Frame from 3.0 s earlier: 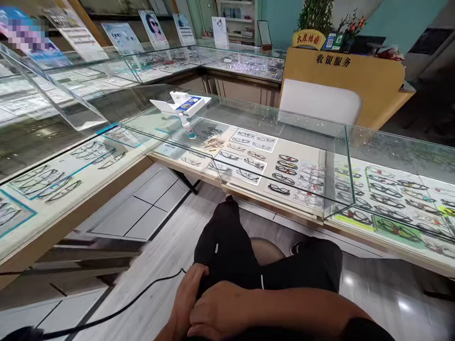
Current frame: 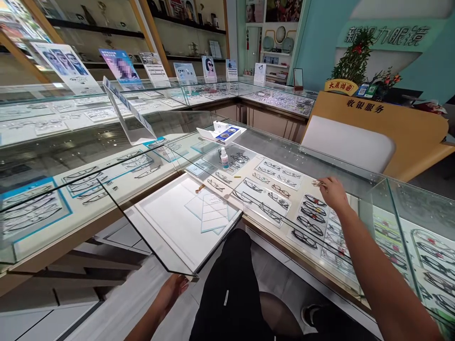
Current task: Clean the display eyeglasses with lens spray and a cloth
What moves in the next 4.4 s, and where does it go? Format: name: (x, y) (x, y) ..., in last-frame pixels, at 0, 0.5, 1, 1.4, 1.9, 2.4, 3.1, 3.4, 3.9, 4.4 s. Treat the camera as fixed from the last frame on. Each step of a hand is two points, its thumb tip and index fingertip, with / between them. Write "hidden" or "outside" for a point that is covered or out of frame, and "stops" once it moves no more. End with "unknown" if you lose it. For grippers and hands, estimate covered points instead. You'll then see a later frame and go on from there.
glass cabinet door: (151, 229) (140, 226) stops
beige cloth wrapped around eyeglasses: (318, 183) (317, 184) (317, 184) (314, 183) (314, 184) (315, 184) (313, 183) (322, 181) (352, 184) (354, 182)
bunch of black-framed eyeglasses: (249, 191) (249, 191) (249, 191) (249, 191) (250, 189) (253, 189) (225, 199) (211, 208) (278, 200) (295, 196)
left hand: (191, 264)/(188, 272) (225, 258)/(222, 269) unknown
right hand: (322, 185)/(318, 181) (321, 186)/(316, 183) (321, 186)/(315, 182) (318, 185)/(314, 182) (318, 185)/(314, 182) (318, 185)/(314, 182) (318, 185)/(314, 182) (324, 183)/(321, 180) (360, 182)/(357, 180) (362, 180)/(360, 179)

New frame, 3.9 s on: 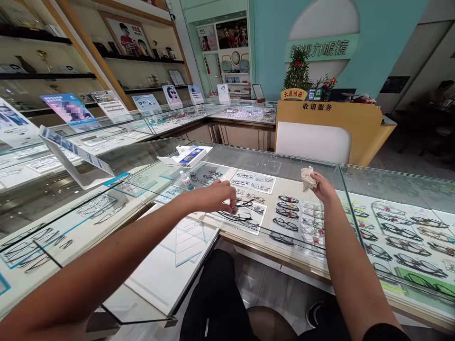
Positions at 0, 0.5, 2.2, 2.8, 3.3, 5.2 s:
beige cloth wrapped around eyeglasses: (308, 178) (310, 176) (313, 180) (315, 182) (314, 182) (321, 187)
bunch of black-framed eyeglasses: (237, 210) (260, 201) (254, 205) stops
left hand: (235, 213)/(231, 211) (258, 202)/(255, 202) (212, 209)/(212, 213) (234, 189)/(235, 191) (238, 189)/(238, 190) unknown
right hand: (310, 175)/(310, 173) (312, 173)/(312, 172) (314, 176)/(313, 174) (315, 177)/(313, 175) (315, 177)/(312, 175) (320, 183)/(316, 180)

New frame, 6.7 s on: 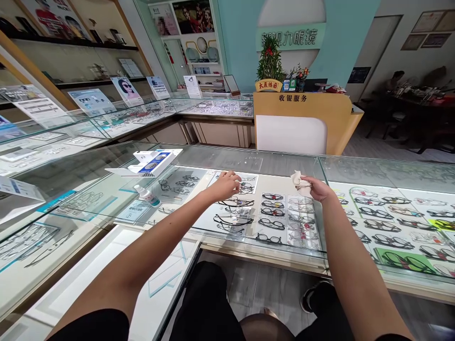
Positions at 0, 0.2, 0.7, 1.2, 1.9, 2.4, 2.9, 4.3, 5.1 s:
bunch of thin metal-framed eyeglasses: (223, 179) (223, 179) (223, 179) (223, 179) (223, 179) (223, 179) (221, 178) (160, 244) (245, 177)
left hand: (238, 190)/(237, 193) (235, 192)/(234, 195) (237, 194)/(234, 197) (235, 188)/(240, 189) (222, 205)/(227, 209) (191, 233)/(190, 240) (217, 188)/(221, 184) (148, 255)/(153, 259) (247, 177)/(242, 179)

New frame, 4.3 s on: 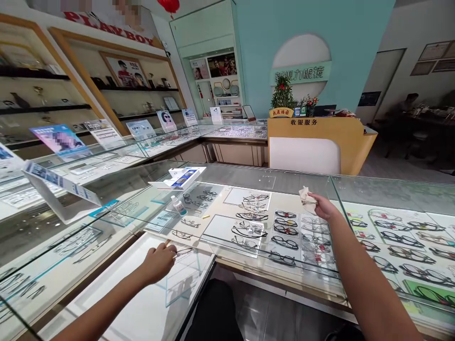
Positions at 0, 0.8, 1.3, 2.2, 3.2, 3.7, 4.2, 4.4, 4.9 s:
bunch of thin metal-framed eyeglasses: (183, 251) (261, 193) stops
bunch of dark wire-framed eyeglasses: (186, 229) (186, 229) (186, 229) (186, 229) hidden hidden hidden (169, 262) (201, 230)
left hand: (174, 259)/(177, 264) (262, 192)/(258, 194) (269, 196)/(260, 199) (170, 262)/(167, 265) unknown

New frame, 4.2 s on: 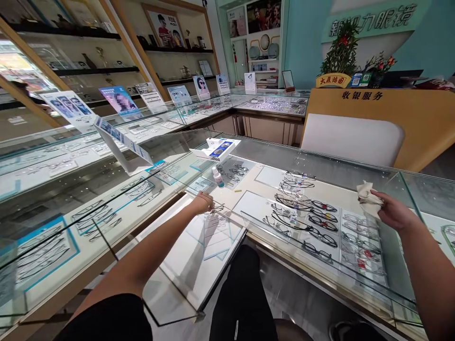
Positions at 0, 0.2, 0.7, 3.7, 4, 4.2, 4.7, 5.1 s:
bunch of dark wire-framed eyeglasses: hidden (207, 224) (241, 206) (249, 198) stops
bunch of dark round-framed eyeglasses: (237, 172) (237, 172) (237, 172) (237, 172) (229, 179) (224, 185) (175, 212) (249, 172)

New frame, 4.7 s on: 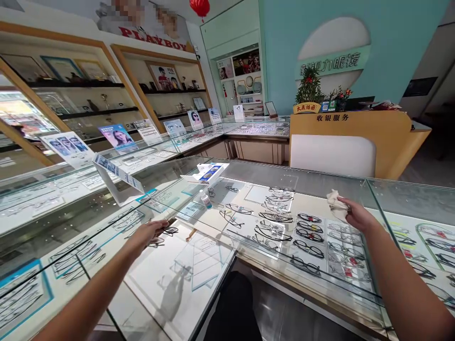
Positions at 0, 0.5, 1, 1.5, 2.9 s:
bunch of dark round-framed eyeglasses: (164, 236) (228, 190) (251, 191) (250, 194) (248, 196)
left hand: (168, 219)/(168, 222) (223, 179)/(227, 181) (254, 179)/(253, 185) (253, 182)/(252, 186) (255, 185)/(247, 182)

